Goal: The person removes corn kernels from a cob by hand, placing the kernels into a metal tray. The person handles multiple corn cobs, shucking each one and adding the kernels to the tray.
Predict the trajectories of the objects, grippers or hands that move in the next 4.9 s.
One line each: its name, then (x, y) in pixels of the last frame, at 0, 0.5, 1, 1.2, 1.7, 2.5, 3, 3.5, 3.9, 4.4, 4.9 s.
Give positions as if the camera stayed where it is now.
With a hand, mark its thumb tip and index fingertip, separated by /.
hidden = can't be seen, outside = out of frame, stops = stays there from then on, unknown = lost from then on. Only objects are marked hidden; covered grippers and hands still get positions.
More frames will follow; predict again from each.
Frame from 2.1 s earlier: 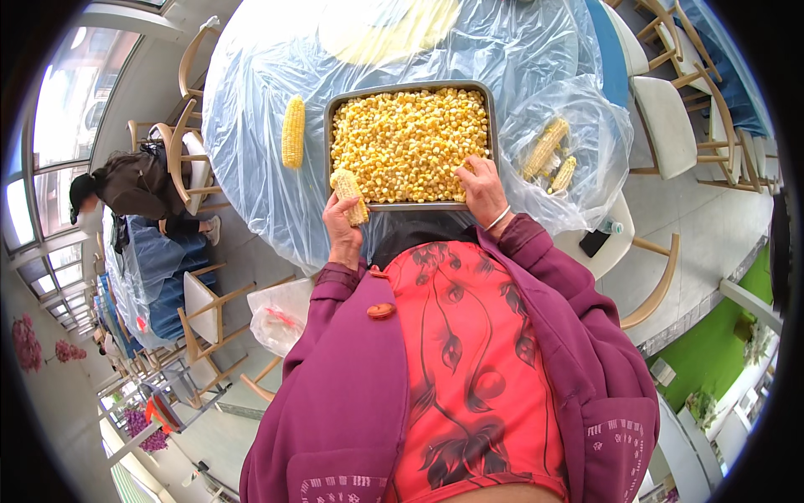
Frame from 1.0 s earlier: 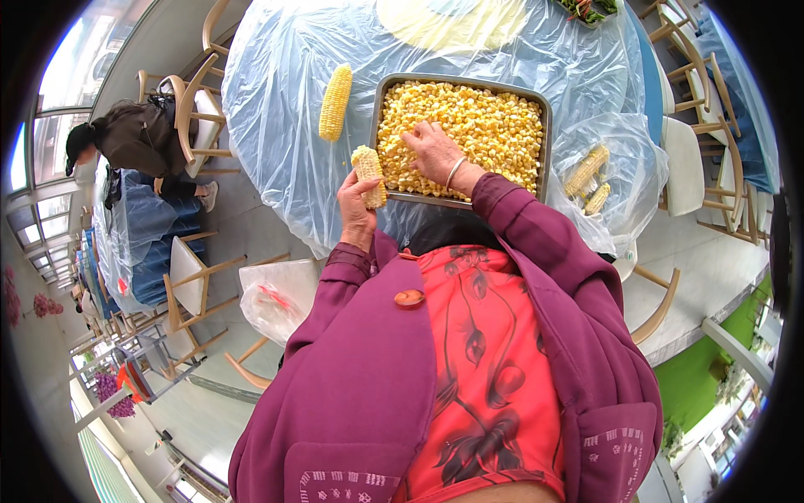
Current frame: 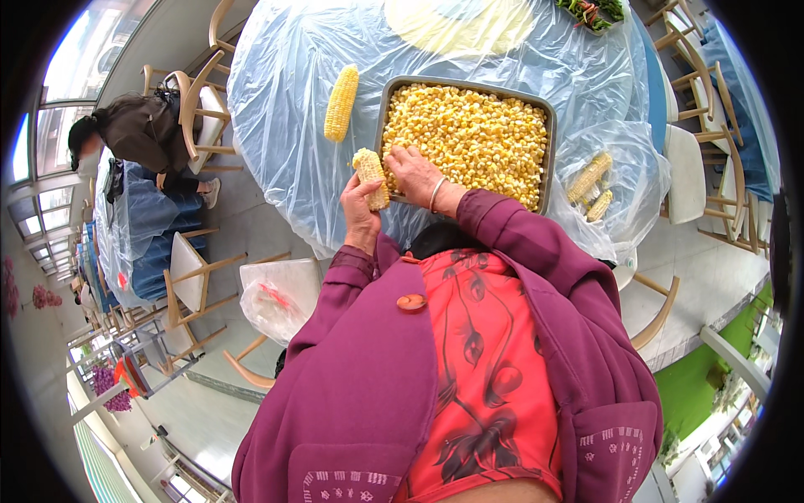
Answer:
partly shelled corn cob: (373, 179) (373, 179) (378, 183) (379, 184) (382, 186) (382, 188) (382, 188) (381, 190) (381, 188) (435, 158) (449, 161)
right hand: (398, 178)/(390, 161) (419, 204)/(421, 199) (427, 213)/(427, 210) (425, 176)/(423, 171) (408, 141)/(406, 138) (413, 134)/(403, 124) (408, 122)/(400, 116) (403, 130)/(393, 118) (419, 132)/(416, 110) (459, 139)/(450, 147) (469, 141)/(463, 143)

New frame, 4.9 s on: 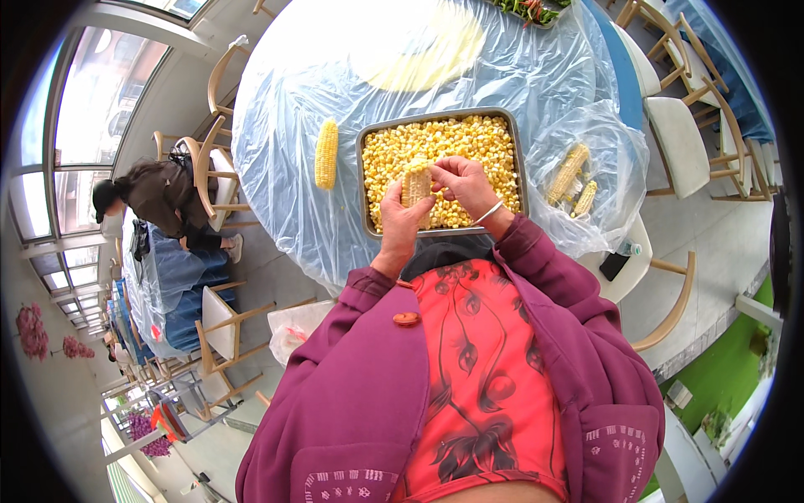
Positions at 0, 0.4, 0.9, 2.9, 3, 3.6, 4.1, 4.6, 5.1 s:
left hand: (431, 199)/(425, 178) (432, 209)/(426, 184) (430, 209)/(423, 186) (432, 203)/(421, 185) (430, 202)/(419, 186) (432, 202)/(410, 185) (431, 201)/(416, 184) (431, 207)/(426, 184) (433, 208)/(428, 183)
right hand: (432, 167)/(429, 170) (431, 175)/(431, 181) (437, 179)/(429, 179) (433, 184)/(425, 182) (431, 183)/(425, 182) (422, 178)/(424, 184) (435, 182)/(427, 185) (432, 168)/(432, 180) (439, 175)/(431, 182)

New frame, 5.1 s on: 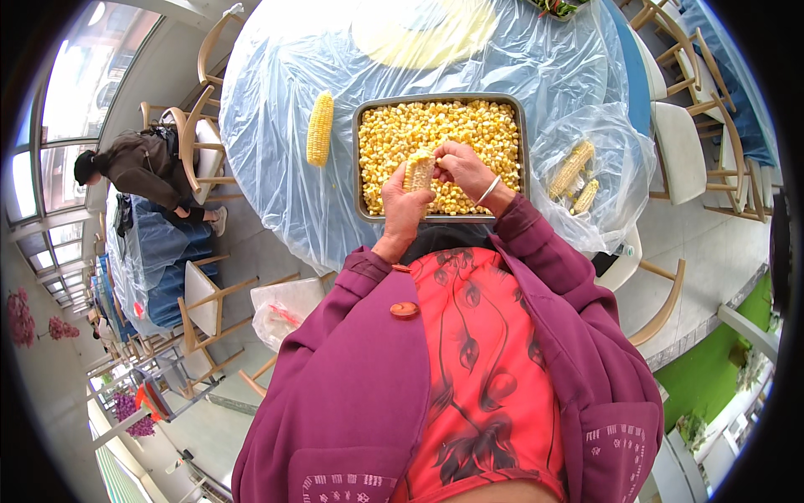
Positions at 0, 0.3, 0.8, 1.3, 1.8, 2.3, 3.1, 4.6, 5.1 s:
left hand: (432, 194)/(429, 167) (431, 195)/(428, 169) (433, 193)/(428, 166) (432, 192)/(425, 165) (423, 188)/(410, 160) (429, 185)/(424, 165) (427, 175)/(406, 151) (433, 184)/(405, 158) (431, 183)/(411, 157)
right hand: (440, 159)/(431, 165) (432, 159)/(431, 167) (432, 157)/(430, 169) (438, 161)/(428, 165) (427, 159)/(422, 162) (432, 158)/(424, 163) (423, 158)/(423, 163) (428, 164)/(432, 167) (437, 167)/(430, 168)

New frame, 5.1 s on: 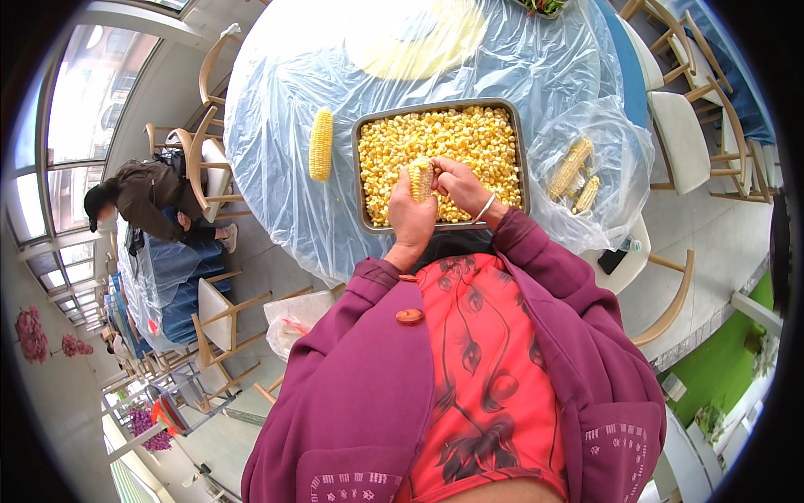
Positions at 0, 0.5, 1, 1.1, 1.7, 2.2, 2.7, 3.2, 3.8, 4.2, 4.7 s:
partly shelled corn cob: (420, 181) (419, 181) (421, 183) (421, 185) (422, 178) (425, 176) (410, 166) (413, 168) (412, 172) (417, 173) (419, 175)
left hand: (431, 192)/(410, 167) (428, 194)/(406, 166) (429, 198)/(408, 167) (428, 199)/(408, 168) (442, 195)/(428, 168) (408, 165)/(429, 170) (395, 160)/(417, 167) (396, 164)/(417, 173) (400, 163)/(419, 181) (400, 163)/(424, 169) (403, 166)/(422, 166)
right hand: (436, 176)/(429, 177) (433, 173)/(430, 175) (429, 163)/(427, 176) (429, 164)/(428, 179) (424, 166)/(422, 174) (427, 154)/(427, 160) (421, 175)/(440, 180) (423, 182)/(429, 186) (435, 184)/(427, 182) (428, 184)/(430, 184) (446, 173)/(437, 180)

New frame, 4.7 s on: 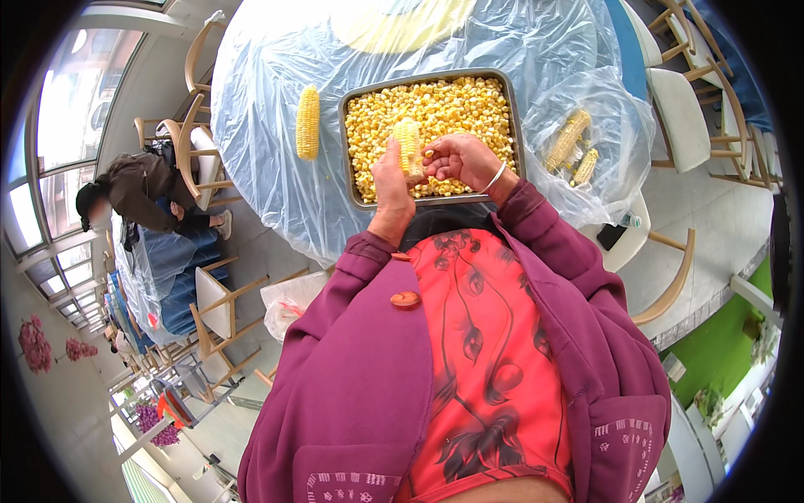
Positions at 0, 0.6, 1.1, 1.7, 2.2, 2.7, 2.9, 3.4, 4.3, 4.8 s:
left hand: (390, 140)/(411, 139) (384, 139)/(405, 132) (380, 139)/(402, 134) (385, 139)/(404, 134) (392, 142)/(410, 144) (397, 141)/(410, 158) (399, 139)/(412, 155) (397, 139)/(415, 150) (391, 140)/(416, 150) (394, 140)/(416, 142)
right hand: (436, 146)/(428, 153) (452, 142)/(428, 150) (453, 145)/(433, 145) (433, 142)/(428, 133) (415, 156)/(418, 162) (421, 157)/(420, 165) (426, 156)/(422, 163) (428, 161)/(422, 161) (427, 157)/(418, 158) (410, 148)/(428, 156)

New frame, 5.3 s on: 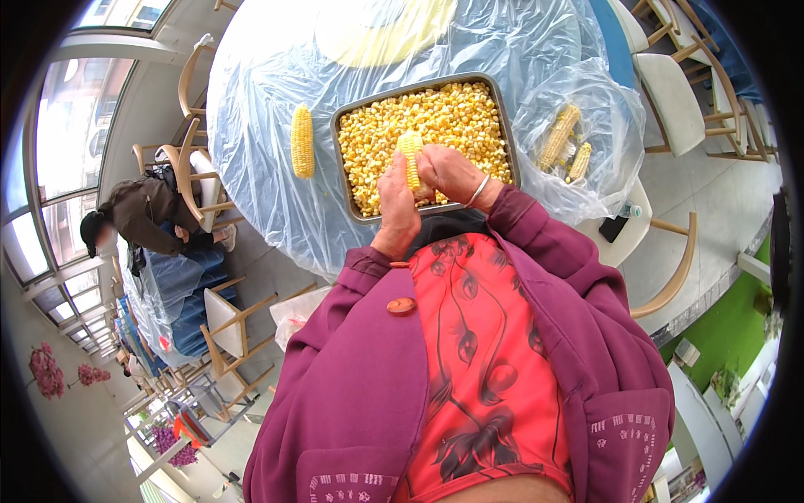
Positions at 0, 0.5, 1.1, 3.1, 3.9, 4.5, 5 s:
left hand: (395, 155)/(415, 152) (394, 155)/(414, 155) (393, 160)/(418, 161) (393, 161)/(415, 155) (409, 164)/(427, 161) (384, 156)/(403, 149) (393, 155)/(400, 143)
right hand: (418, 161)/(425, 164) (407, 151)/(424, 162) (415, 151)/(420, 159) (424, 141)/(421, 150) (421, 129)/(425, 140) (425, 131)/(423, 128) (400, 167)/(426, 162)

